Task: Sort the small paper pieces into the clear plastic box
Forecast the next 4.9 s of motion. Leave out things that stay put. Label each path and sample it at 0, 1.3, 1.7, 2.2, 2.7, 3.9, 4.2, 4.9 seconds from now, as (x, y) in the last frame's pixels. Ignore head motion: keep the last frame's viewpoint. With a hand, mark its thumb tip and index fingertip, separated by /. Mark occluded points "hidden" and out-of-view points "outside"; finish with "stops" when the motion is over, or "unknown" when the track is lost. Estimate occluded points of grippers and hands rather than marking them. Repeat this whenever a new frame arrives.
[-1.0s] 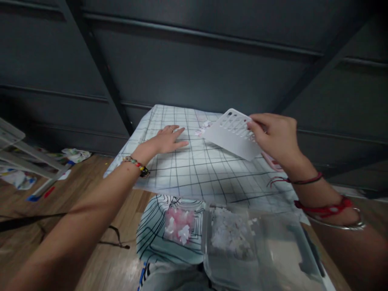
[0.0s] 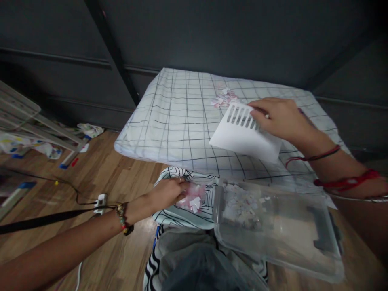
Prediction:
white slotted plastic scraper: (247, 133) (241, 143) stops
small bunch of white paper pieces: (195, 204) (195, 204) (195, 202) (197, 198) (199, 200) (193, 203) (192, 203) (197, 196)
left hand: (186, 194)/(189, 191) (179, 191)/(184, 195) (187, 201)/(189, 207) (194, 203)/(195, 201) (192, 206)/(196, 204) (185, 202)/(187, 201) (183, 203)/(188, 205) (198, 194)/(197, 198)
right hand: (250, 111)/(245, 109) (189, 206)/(191, 194) (202, 197)/(202, 195) (204, 190)/(204, 195) (207, 190)/(206, 195) (187, 206)/(187, 194) (189, 203)/(189, 191) (201, 198)/(204, 202)

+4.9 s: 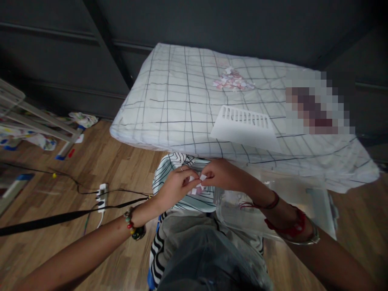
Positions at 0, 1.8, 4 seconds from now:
small bunch of white paper pieces: (199, 181) (191, 185) (195, 184)
clear bag of pink pieces: (196, 184) (191, 183) (191, 178)
left hand: (200, 180)/(199, 184) (183, 180)/(186, 180) (192, 194)/(193, 190)

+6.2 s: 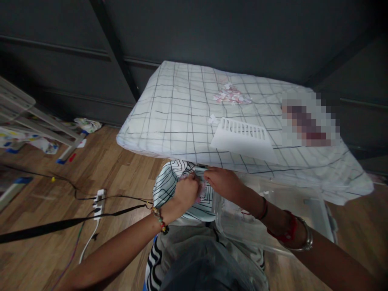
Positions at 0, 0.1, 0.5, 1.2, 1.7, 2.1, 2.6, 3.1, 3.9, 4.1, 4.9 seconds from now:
white slotted plastic scraper: (242, 137) (242, 137) (242, 137) (242, 137) (242, 137) (239, 138) (264, 115) (247, 104) (244, 118) (244, 124) (253, 144)
clear bag of pink pieces: (199, 187) (199, 187) (201, 189) (190, 189) stops
right hand: (209, 177)/(206, 182) (207, 179)/(206, 182) (205, 181)/(206, 182) (217, 127)/(213, 128) (231, 122)/(231, 116) (237, 128)/(238, 125) (268, 105)/(267, 110) (260, 94)/(259, 109) (262, 101)/(256, 119) (265, 106)/(262, 132) (275, 132)/(262, 138)

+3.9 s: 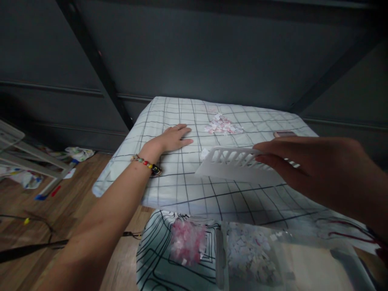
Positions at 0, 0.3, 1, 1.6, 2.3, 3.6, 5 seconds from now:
white slotted plastic scraper: (242, 166) (244, 177) (260, 203) (260, 162) (261, 180) (261, 180) (257, 142)
left hand: (192, 141)/(191, 131) (192, 141)/(190, 131) (192, 141)/(191, 131) (191, 143)/(190, 133) (179, 224)/(181, 224) (182, 226)/(187, 231) (190, 136)/(193, 138)
right hand: (261, 151)/(256, 164) (268, 162)/(268, 185) (288, 197)/(270, 193) (268, 145)/(267, 146) (213, 245)/(210, 251) (205, 234)/(201, 239) (271, 129)/(263, 140)

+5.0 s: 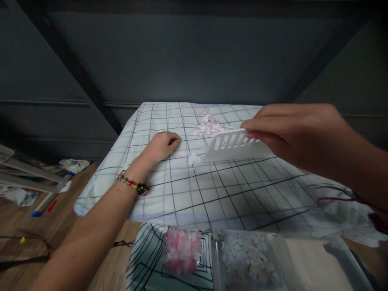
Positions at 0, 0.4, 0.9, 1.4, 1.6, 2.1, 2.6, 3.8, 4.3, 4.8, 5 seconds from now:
white slotted plastic scraper: (239, 145) (228, 152) (237, 161) (238, 175) (240, 200) (245, 228) (246, 218) (271, 191) (340, 238) (252, 110) (236, 108)
left hand: (178, 142)/(182, 143) (178, 142)/(181, 144) (177, 143)/(182, 145) (182, 149)/(184, 142) (183, 156)/(183, 144) (177, 160)/(177, 146) (177, 159)/(177, 147) (167, 154)/(169, 143) (187, 144)/(183, 131) (195, 135)/(184, 122) (194, 138)/(184, 124)
right hand: (251, 131)/(245, 143) (264, 142)/(248, 153) (261, 151)/(252, 161) (271, 171)/(253, 180) (281, 194)/(253, 203) (318, 228)/(259, 222) (302, 208)/(261, 210) (298, 166)/(278, 178) outside/(340, 213) (273, 102)/(253, 103) (255, 101)/(236, 100)

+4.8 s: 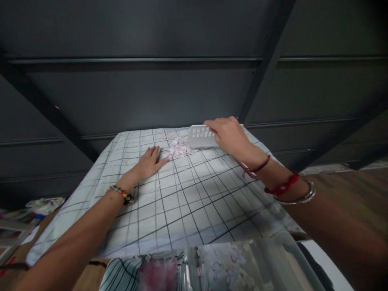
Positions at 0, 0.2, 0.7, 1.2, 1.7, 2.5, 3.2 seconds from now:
white slotted plastic scraper: (203, 137) (194, 135) (182, 143) (189, 140) (188, 141) (200, 144) (212, 134)
pile of pink and white paper scraps: (181, 149) (181, 149) (179, 154) (180, 154) (178, 157) (181, 161) (183, 157)
left hand: (167, 159)/(158, 148) (167, 162)/(158, 150) (166, 163)/(159, 152) (166, 163)/(159, 153) (166, 163)/(159, 153) (171, 168)/(166, 152) (169, 172)/(167, 152)
right hand: (215, 129)/(204, 131) (206, 128)/(193, 128) (191, 135)/(178, 135) (199, 132)/(186, 134) (198, 132)/(184, 133) (204, 130)/(201, 136) (216, 125)/(211, 129)

